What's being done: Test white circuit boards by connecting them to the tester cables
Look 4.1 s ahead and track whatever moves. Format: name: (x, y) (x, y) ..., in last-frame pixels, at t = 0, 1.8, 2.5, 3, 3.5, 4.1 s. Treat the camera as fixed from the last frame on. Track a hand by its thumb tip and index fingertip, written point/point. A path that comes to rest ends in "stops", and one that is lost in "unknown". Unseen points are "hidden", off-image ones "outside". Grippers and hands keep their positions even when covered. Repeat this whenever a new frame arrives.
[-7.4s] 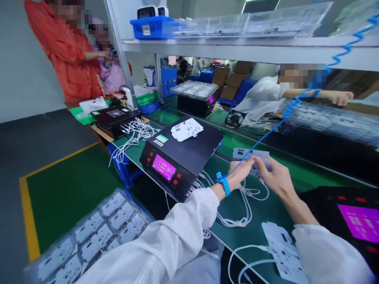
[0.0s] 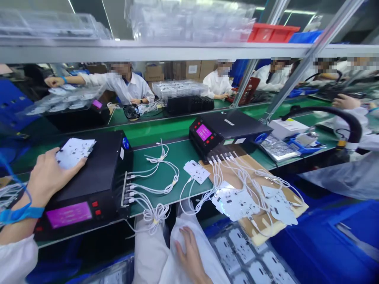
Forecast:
bundled white tester cable: (159, 214) (170, 213) (170, 197) (170, 191) (169, 207) (165, 211)
bundled white tester cable: (153, 222) (149, 239) (150, 216) (155, 209) (155, 219) (153, 216)
left hand: (86, 155)/(60, 146) (84, 159)/(83, 150) (89, 159)/(62, 147) stops
right hand: (177, 240)/(177, 231) (161, 216)/(156, 220) (148, 222)/(163, 208) (164, 220)/(167, 198) (174, 226)/(168, 210) (171, 172)/(177, 167)

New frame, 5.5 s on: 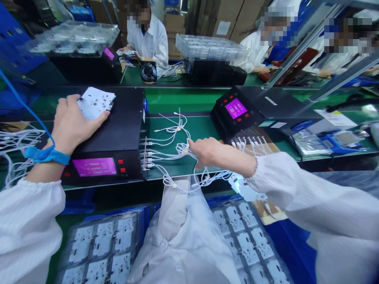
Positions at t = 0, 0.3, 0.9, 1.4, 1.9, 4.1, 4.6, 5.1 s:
bundled white tester cable: (186, 149) (180, 133) (187, 142) (188, 145) (185, 153) stops
bundled white tester cable: (174, 185) (174, 185) (174, 185) (174, 185) (174, 185) (184, 169) (187, 164) (187, 164)
right hand: (194, 166)/(190, 151) (190, 127)/(185, 130) (197, 140)/(195, 137) (197, 148)/(195, 141) (196, 154)/(189, 151) (194, 148)/(196, 144) (198, 147)/(199, 141) (193, 206)/(187, 201)

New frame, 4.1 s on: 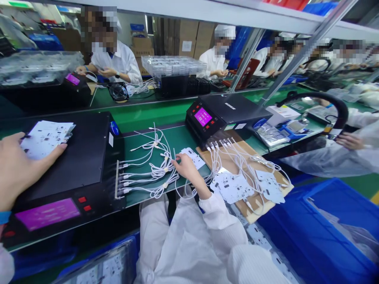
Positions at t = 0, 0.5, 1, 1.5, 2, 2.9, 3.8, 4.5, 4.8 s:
right hand: (172, 161)/(174, 157) (174, 160)/(176, 153) (180, 223)/(174, 219) (193, 217)/(188, 212) (195, 199)/(193, 202) (194, 204)/(190, 208) (199, 202)/(195, 206) (194, 208)/(189, 211) (196, 162)/(196, 167)

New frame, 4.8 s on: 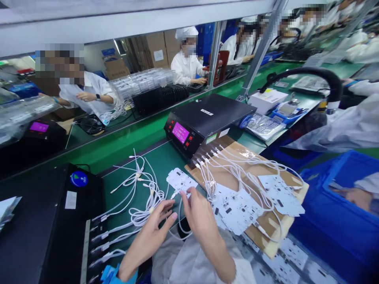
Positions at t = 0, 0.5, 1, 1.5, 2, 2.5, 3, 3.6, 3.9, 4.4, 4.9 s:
white circuit board: (181, 181) (177, 178) (170, 177) (158, 181) (142, 175) (160, 178) (211, 172) (213, 177) (214, 176) (214, 174) (211, 171)
white circuit board: (239, 211) (239, 211) (239, 211) (239, 211) (239, 211) (239, 211) (229, 212) (218, 181) (217, 179) (218, 178) (214, 176)
left hand: (175, 212)/(175, 202) (170, 209)/(172, 201) (164, 194)/(157, 181) (156, 183)/(155, 180) (136, 178)/(137, 173) (157, 181)/(156, 175) (213, 177)/(213, 172) (224, 183)/(218, 172) (220, 181)/(217, 169) (219, 179)/(215, 169) (215, 176)/(210, 167)
right hand: (183, 193)/(186, 196) (188, 174)/(189, 177) (183, 176)/(181, 183) (175, 190)/(170, 195) (157, 191)/(157, 186) (173, 188)/(174, 177) (219, 193)/(218, 194) (221, 174)/(220, 175) (224, 171)/(221, 172) (236, 187)/(233, 186) (228, 188)/(222, 179)

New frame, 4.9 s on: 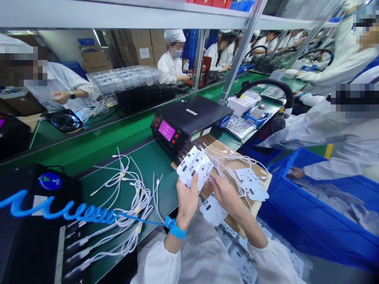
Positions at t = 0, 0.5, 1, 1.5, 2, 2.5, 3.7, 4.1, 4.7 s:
white circuit board: (195, 167) (196, 167) (196, 168) (209, 175) (207, 178) (197, 176) (197, 170) (210, 170) (209, 175)
white circuit board: (198, 170) (198, 170) (200, 170) (213, 178) (210, 180) (203, 180) (207, 173) (217, 174) (213, 180)
white circuit board: (213, 211) (213, 211) (216, 214) (221, 195) (216, 197) (211, 187) (227, 179) (230, 181) (217, 188)
white circuit board: (252, 184) (252, 184) (252, 184) (252, 184) (252, 184) (252, 184) (252, 184) (241, 188) (224, 193)
left hand: (199, 170)/(194, 163) (198, 171)/(194, 164) (200, 172)/(196, 166) (213, 179)/(210, 172) (213, 183)/(212, 177) (201, 179)/(199, 173) (203, 173)/(197, 166) (214, 170)/(210, 166) (213, 177)/(209, 171)
right hand: (210, 181)/(205, 174) (212, 184)/(205, 175) (214, 201)/(214, 201) (225, 181)/(224, 181) (218, 183)/(221, 187) (220, 196)/(224, 202) (253, 193)/(237, 185) unknown

